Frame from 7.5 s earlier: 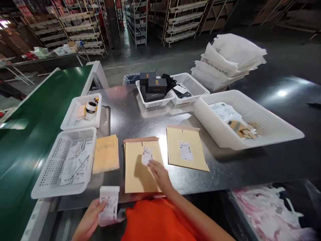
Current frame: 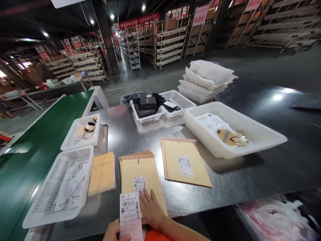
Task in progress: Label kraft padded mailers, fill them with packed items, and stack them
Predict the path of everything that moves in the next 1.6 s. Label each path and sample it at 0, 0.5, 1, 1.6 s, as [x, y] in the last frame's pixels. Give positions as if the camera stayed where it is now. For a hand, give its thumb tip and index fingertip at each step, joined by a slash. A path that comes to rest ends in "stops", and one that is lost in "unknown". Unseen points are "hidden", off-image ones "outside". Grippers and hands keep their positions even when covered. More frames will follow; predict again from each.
strip of white shipping labels: [130, 217] [135, 213] [139, 210] [148, 206]
kraft padded mailer: [141, 184] [139, 183] [169, 142] [185, 161]
white shipping label: [140, 185] [138, 188] [171, 146] [184, 163]
right hand: [142, 217]/[137, 197] [146, 204]/[142, 204] [185, 165]/[176, 159] unknown

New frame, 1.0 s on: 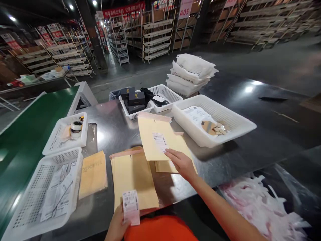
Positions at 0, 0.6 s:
strip of white shipping labels: [131, 207] [140, 202]
kraft padded mailer: [158, 137] [173, 155]
white shipping label: [160, 141] [172, 157]
left hand: [132, 219]/[133, 206] [139, 212]/[136, 197]

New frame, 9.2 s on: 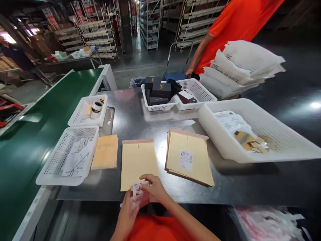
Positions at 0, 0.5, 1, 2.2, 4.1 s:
strip of white shipping labels: [139, 193] [141, 190] [128, 191] hidden hidden
kraft padded mailer: [139, 165] [139, 165] [139, 165] [181, 144] [190, 156]
white shipping label: [140, 189] [139, 181] [139, 170] [180, 149] [188, 158]
left hand: [138, 200]/[135, 189] [136, 186]/[136, 195] [130, 197]/[133, 195] unknown

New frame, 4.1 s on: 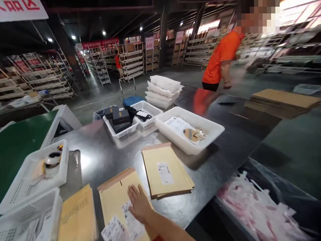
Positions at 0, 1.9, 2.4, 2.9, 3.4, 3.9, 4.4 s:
strip of white shipping labels: hidden hidden outside outside outside outside [132, 229]
kraft padded mailer: hidden [125, 209] [125, 209] [125, 209] [125, 209] [127, 172] [170, 166]
white shipping label: hidden hidden [129, 223] [125, 223] [125, 213] [132, 179] [167, 172]
white shipping label: hidden hidden hidden hidden hidden [106, 233] [128, 216]

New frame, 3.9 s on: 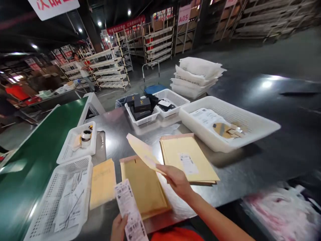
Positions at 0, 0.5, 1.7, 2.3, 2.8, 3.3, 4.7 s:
strip of white shipping labels: [130, 211] [145, 198] [146, 229] [132, 209] [145, 216] [151, 199] [150, 239]
kraft padded mailer: [145, 154] [189, 158] [189, 158] [189, 158] [189, 158] hidden hidden
kraft padded mailer: [143, 187] [143, 187] [143, 187] [143, 187] [158, 153] [187, 160] [187, 160]
white shipping label: [149, 160] [186, 163] [186, 163] [186, 163] hidden hidden hidden
white shipping label: [125, 195] [143, 189] [140, 190] [141, 193] [163, 155] [187, 164] [187, 164]
white shipping label: hidden hidden hidden [128, 199] [138, 196] [150, 192] [137, 197]
left hand: [126, 213]/[130, 214] [142, 204]/[147, 200] [138, 233]/[144, 232] [129, 209]/[133, 209] [139, 219]/[138, 213] [149, 209]/[150, 203] [137, 231]/[142, 229]
right hand: [162, 175]/[153, 166] [172, 179]/[170, 173] [138, 182]/[136, 177] [142, 221]/[135, 201] [178, 171]/[170, 165] [174, 176]/[172, 173] [140, 190]/[136, 179]

